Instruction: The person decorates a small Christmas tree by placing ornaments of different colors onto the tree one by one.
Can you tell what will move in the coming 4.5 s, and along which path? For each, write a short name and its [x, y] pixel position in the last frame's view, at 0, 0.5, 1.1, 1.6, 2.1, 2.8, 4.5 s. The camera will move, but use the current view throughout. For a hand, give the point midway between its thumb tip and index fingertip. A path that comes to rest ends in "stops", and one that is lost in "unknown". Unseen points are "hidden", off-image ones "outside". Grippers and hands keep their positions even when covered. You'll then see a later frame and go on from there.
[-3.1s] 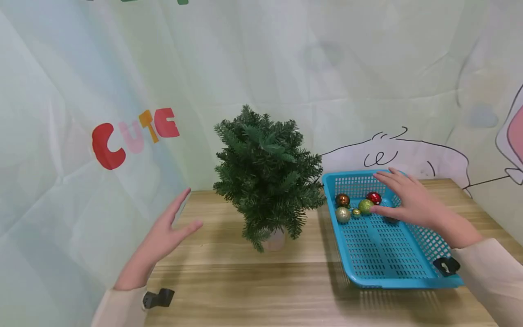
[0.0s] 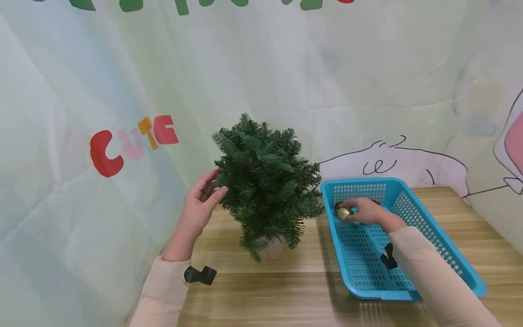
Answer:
large gold glitter ornament: [344, 213] [350, 203] [350, 199] [344, 199] [329, 199] [310, 200] [281, 240]
left hand: [214, 178] [213, 178] [212, 178] [204, 178] [210, 182] [272, 202] [273, 208]
right hand: [330, 211] [336, 200] [338, 196] [335, 197] [320, 197] [303, 194] [286, 225]

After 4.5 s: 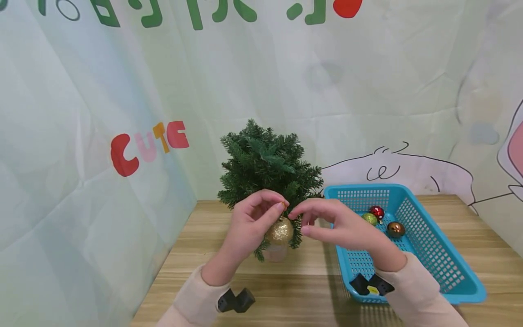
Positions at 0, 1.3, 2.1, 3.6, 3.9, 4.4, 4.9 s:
large gold glitter ornament: [279, 231] [286, 232] [264, 201] [270, 197] [269, 198] [269, 194] [269, 194]
left hand: [274, 205] [270, 198] [252, 167] [254, 161] [247, 166] [239, 189] [243, 193]
right hand: [286, 222] [276, 203] [266, 166] [266, 161] [276, 161] [316, 177] [331, 187]

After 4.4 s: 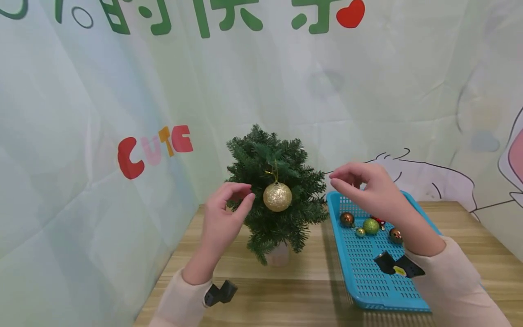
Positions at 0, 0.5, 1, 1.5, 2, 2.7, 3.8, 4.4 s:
green glitter ornament: [371, 226] [371, 226] [371, 226] [371, 226] [371, 226] [371, 226] [366, 207] [364, 207]
left hand: [244, 191] [248, 196] [245, 194] [238, 191] [229, 188] [225, 192] [222, 196] unknown
right hand: [320, 181] [335, 191] [338, 190] [339, 191] [343, 193] [357, 200] [347, 207] [347, 211]

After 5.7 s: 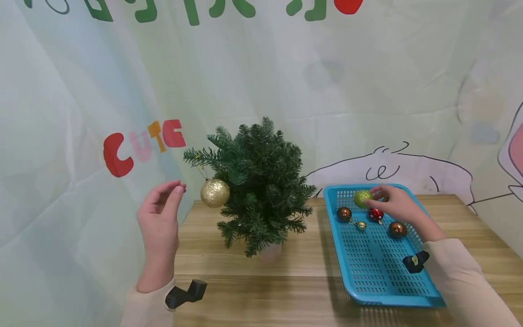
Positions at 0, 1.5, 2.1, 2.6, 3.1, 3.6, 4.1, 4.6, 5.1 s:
green glitter ornament: [363, 199] hidden [325, 228] [323, 230] [322, 229] [319, 241] [311, 252] [308, 243] [302, 237]
left hand: [175, 184] [293, 229] [298, 229] [297, 232] unknown

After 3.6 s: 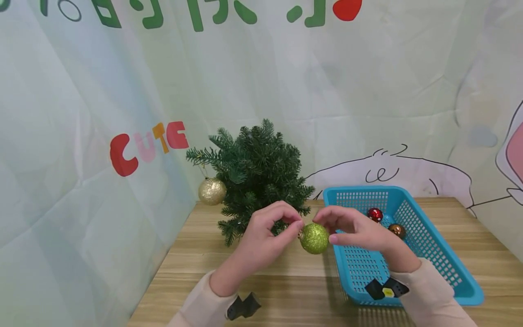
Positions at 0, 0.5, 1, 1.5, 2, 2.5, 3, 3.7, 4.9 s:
green glitter ornament: [315, 238] [307, 248] [304, 240] [299, 234] [299, 222] [295, 216] [292, 216] [289, 220] [256, 238]
left hand: [292, 223] [290, 223] [290, 216] [286, 210] [279, 201] [276, 194] [275, 189] [270, 193] [248, 204]
right hand: [310, 229] [301, 228] [292, 222] [287, 215] [287, 204] [286, 193] [283, 189] [279, 195] [320, 200]

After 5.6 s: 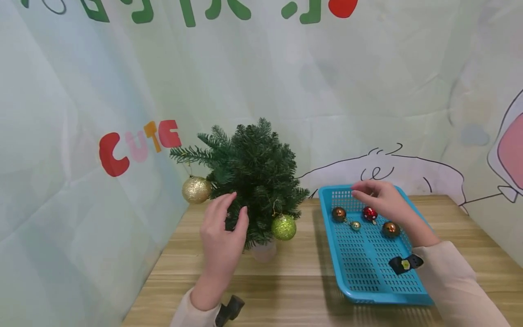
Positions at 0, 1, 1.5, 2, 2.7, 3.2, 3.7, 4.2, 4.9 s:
shiny bronze ornament: [391, 230] [391, 230] [395, 214] [390, 214] [384, 194] [394, 172] [405, 166] [399, 172] [373, 189]
left hand: [232, 199] [208, 196] [208, 198] [208, 198] [209, 196] [211, 197] [224, 196] [283, 203] [292, 200]
right hand: [340, 192] [365, 208] [365, 208] [364, 214] [350, 194] [337, 182] [325, 184] [312, 191] [303, 201]

